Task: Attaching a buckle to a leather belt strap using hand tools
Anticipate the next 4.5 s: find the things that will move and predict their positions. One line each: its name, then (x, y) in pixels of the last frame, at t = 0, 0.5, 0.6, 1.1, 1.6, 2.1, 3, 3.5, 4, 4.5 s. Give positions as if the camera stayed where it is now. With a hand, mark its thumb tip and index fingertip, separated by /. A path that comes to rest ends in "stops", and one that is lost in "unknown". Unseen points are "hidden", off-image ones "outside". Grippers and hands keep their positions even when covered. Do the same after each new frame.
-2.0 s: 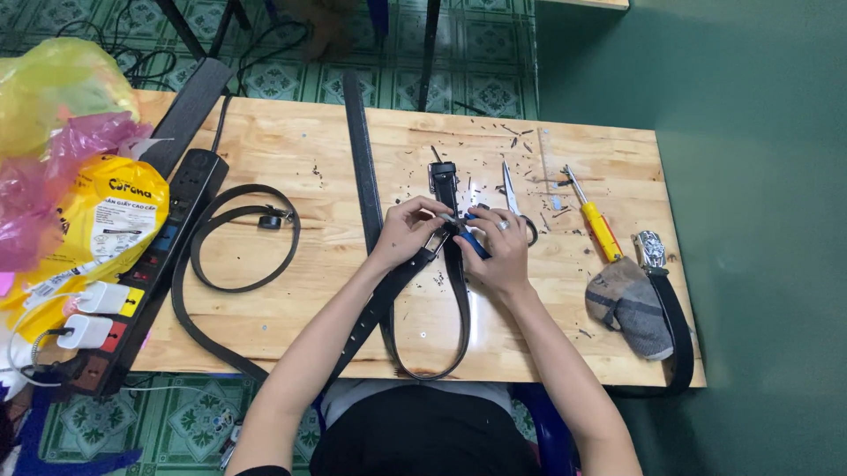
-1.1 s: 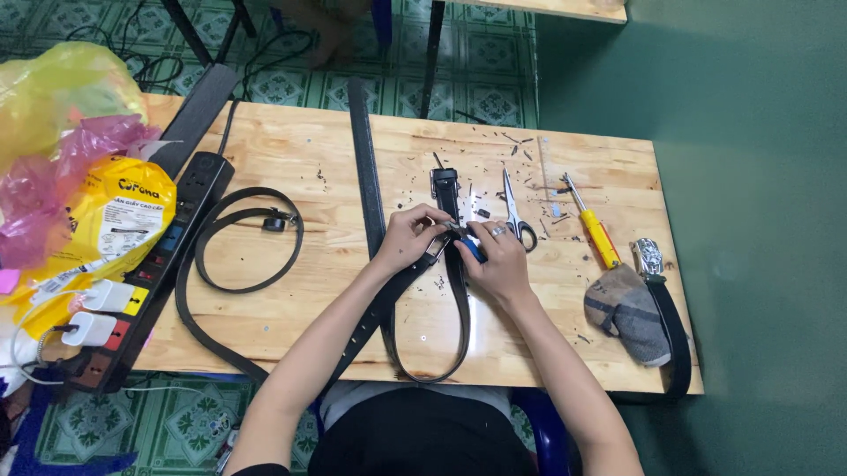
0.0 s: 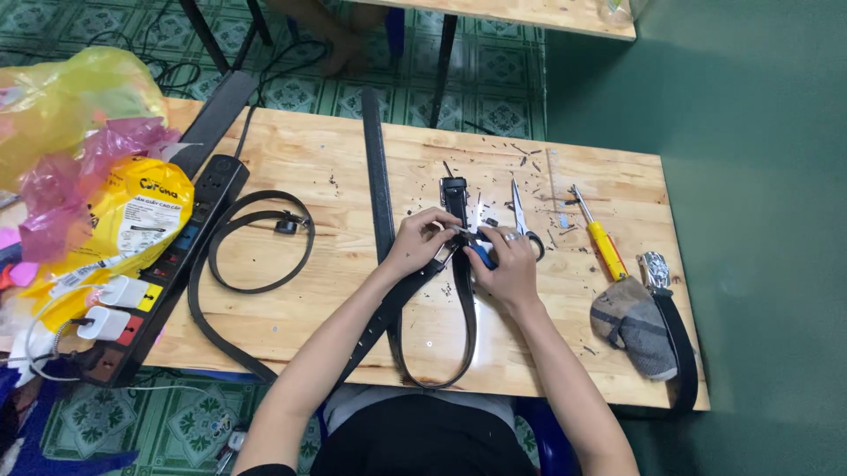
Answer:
blue-handled cutting pliers: (478, 245) (480, 244) (478, 245) (495, 246) (506, 251) (510, 227) (512, 228) (504, 221) (506, 233) (501, 228)
left hand: (456, 230)/(461, 221) (448, 225)/(451, 207) (448, 226)/(450, 209) (451, 230)/(450, 215) (452, 229)/(449, 214) (450, 232)/(449, 219) (450, 230)/(449, 216) (451, 228)/(447, 212) stops
right hand: (467, 246)/(480, 228) (469, 250)/(491, 240) (469, 252)/(491, 249) (490, 250)/(497, 252) (488, 244)/(502, 261) (492, 238)/(502, 239) (501, 231)/(506, 237) (516, 230)/(505, 224) (508, 233)/(509, 234) (504, 236)/(494, 213)

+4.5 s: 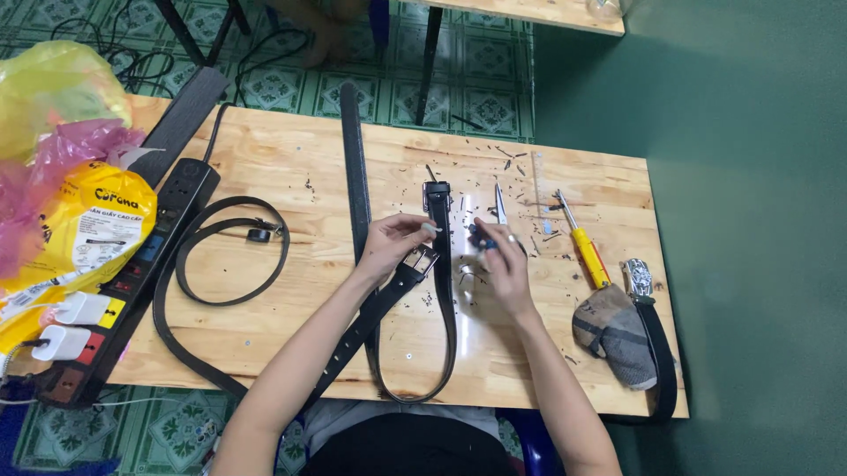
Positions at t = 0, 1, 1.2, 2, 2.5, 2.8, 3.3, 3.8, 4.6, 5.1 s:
blue-handled cutting pliers: (483, 241) (462, 254) (461, 254) (458, 257) (459, 257) (458, 254) (456, 256) (456, 259) (461, 257) (480, 246)
small grey piece with thin white stem: (429, 229) (436, 238) (435, 240) (436, 244) (438, 241) (439, 240) (434, 238) (434, 239) (434, 236) (414, 216)
left hand: (432, 232)/(431, 217) (438, 242)/(438, 227) (438, 244)/(437, 229) (439, 247)/(441, 231) (440, 244)/(442, 228) (437, 243)/(438, 229) (437, 241)/(433, 225) (437, 241)/(436, 226) (438, 238)/(436, 224) (415, 216)/(411, 204)
right hand: (485, 249)/(475, 225) (454, 261)/(464, 263) (451, 261)/(462, 262) (449, 265)/(463, 266) (449, 262)/(464, 266) (450, 260)/(466, 265) (446, 261)/(464, 272) (448, 264)/(468, 277) (456, 259)/(469, 267) (464, 252)/(478, 255)

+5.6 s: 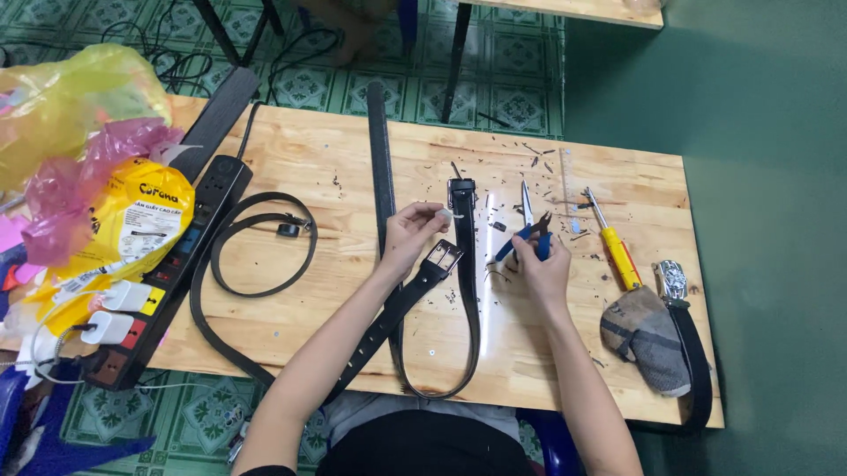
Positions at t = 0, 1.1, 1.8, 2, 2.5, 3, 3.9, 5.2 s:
blue-handled cutting pliers: (532, 234) (526, 234) (524, 235) (511, 237) (482, 253) stops
small grey piece with thin white stem: (443, 216) (450, 221) (452, 226) (450, 225) (455, 227) (458, 232) (462, 237) (463, 236)
left hand: (445, 217)/(441, 205) (451, 225)/(450, 212) (451, 228)/(452, 214) (449, 227)/(449, 213) (457, 230)/(456, 215) (462, 235)/(463, 221) stops
right hand: (514, 239)/(523, 242) (526, 234)/(519, 213) (543, 234)/(524, 249) (523, 241)/(497, 251) (471, 257)/(483, 254) (473, 256)/(486, 255) (474, 258)/(486, 233) (471, 258)/(476, 238)

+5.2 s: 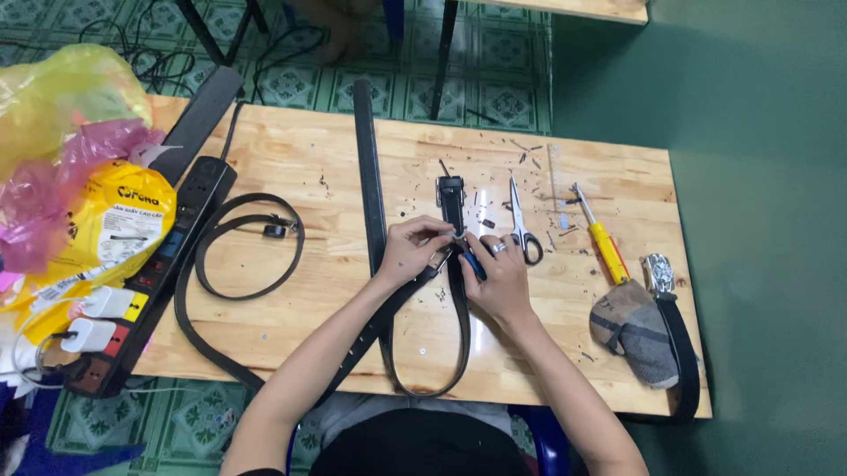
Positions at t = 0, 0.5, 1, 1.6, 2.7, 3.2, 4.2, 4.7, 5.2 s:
blue-handled cutting pliers: (470, 253) (473, 256) (473, 253) (473, 248) (498, 245) (491, 247) (492, 235) (490, 238) (485, 239)
small grey piece with thin white stem: (453, 234) (449, 230) (448, 228) (441, 220) (431, 214) (414, 203) (415, 200) (423, 206) (440, 218)
left hand: (454, 237)/(453, 225) (456, 235)/(451, 214) (452, 229)/(454, 215) (442, 219)/(444, 207) (431, 216)/(430, 206) (407, 203)/(408, 195) (418, 205)/(393, 181) (427, 212)/(397, 186) (445, 226)/(442, 200)
right hand: (461, 256)/(465, 236) (463, 252)/(469, 236) (463, 254)/(469, 238) (462, 252)/(482, 260) (492, 249)/(498, 256) (484, 249)/(490, 259) (480, 244)/(490, 253) (476, 244)/(487, 254) (469, 249)/(475, 253)

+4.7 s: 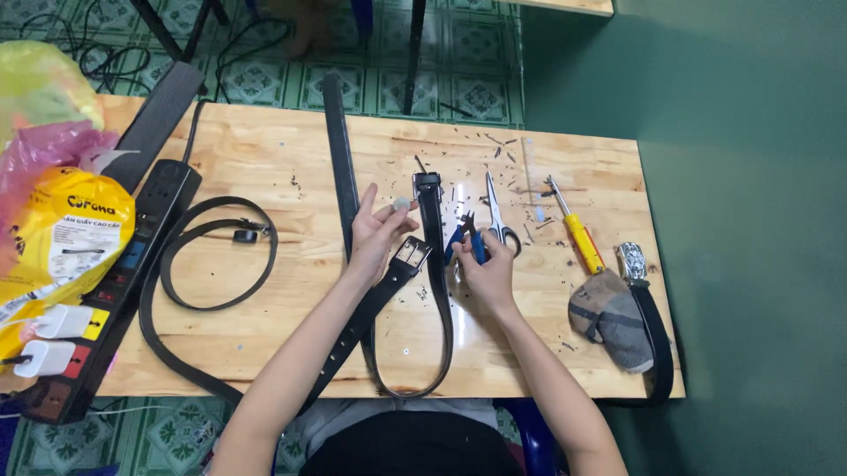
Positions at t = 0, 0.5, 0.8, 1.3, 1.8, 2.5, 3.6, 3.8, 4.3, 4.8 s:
blue-handled cutting pliers: (470, 235) (465, 237) (469, 242) (465, 251) (456, 246) (455, 246) (455, 245) (455, 247) (459, 245) (489, 243)
small grey piece with thin white stem: (401, 205) (419, 217) (420, 220) (418, 218) (423, 222) (428, 227) (427, 226) (427, 226) (428, 225) (401, 208)
left hand: (406, 211)/(374, 186) (424, 225)/(420, 198) (426, 227)/(424, 206) (422, 222)/(423, 205) (427, 225)/(428, 208) (429, 233)/(432, 213) (429, 228)/(431, 213) (428, 229)/(432, 215) (428, 227)/(433, 216) (400, 209)/(403, 199)
right hand: (456, 242)/(467, 252) (449, 248)/(455, 251) (453, 245)/(458, 250) (453, 249)/(451, 253) (452, 255)/(454, 247) (440, 255)/(459, 239) (442, 253)/(462, 254) (442, 255)/(462, 258) (454, 254)/(465, 257) (482, 235)/(487, 245)

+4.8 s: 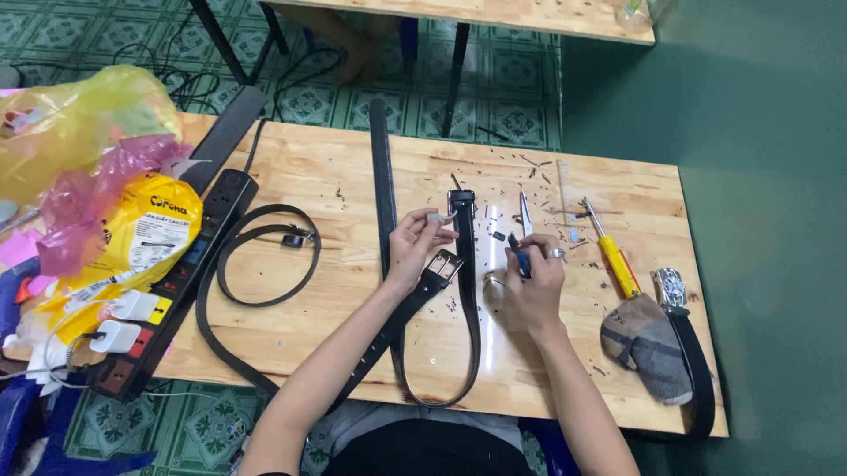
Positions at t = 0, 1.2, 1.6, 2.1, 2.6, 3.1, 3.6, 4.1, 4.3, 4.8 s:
blue-handled cutting pliers: (520, 257) (510, 246) (488, 258) (489, 257) (488, 260) (488, 265) (490, 261) (490, 259) (492, 259) (496, 265)
small grey piece with thin white stem: (435, 219) (451, 230) (454, 230) (462, 241) (462, 245) (463, 244) (464, 243) (463, 242) (465, 243) (440, 221)
left hand: (434, 220)/(438, 211) (451, 231)/(454, 219) (454, 233)/(457, 219) (465, 244)/(468, 230) (466, 249)/(469, 238) (465, 249)/(469, 237) (464, 247)/(472, 234) (464, 245)/(471, 232) (467, 249)/(472, 234) (441, 223)/(443, 211)
right hand: (513, 248)/(518, 259) (520, 242)/(494, 246) (481, 264)/(488, 266) (478, 263)/(490, 261) (482, 265)/(491, 242) (479, 268)/(490, 253) (481, 263)/(490, 245) (483, 265)/(498, 271) stops

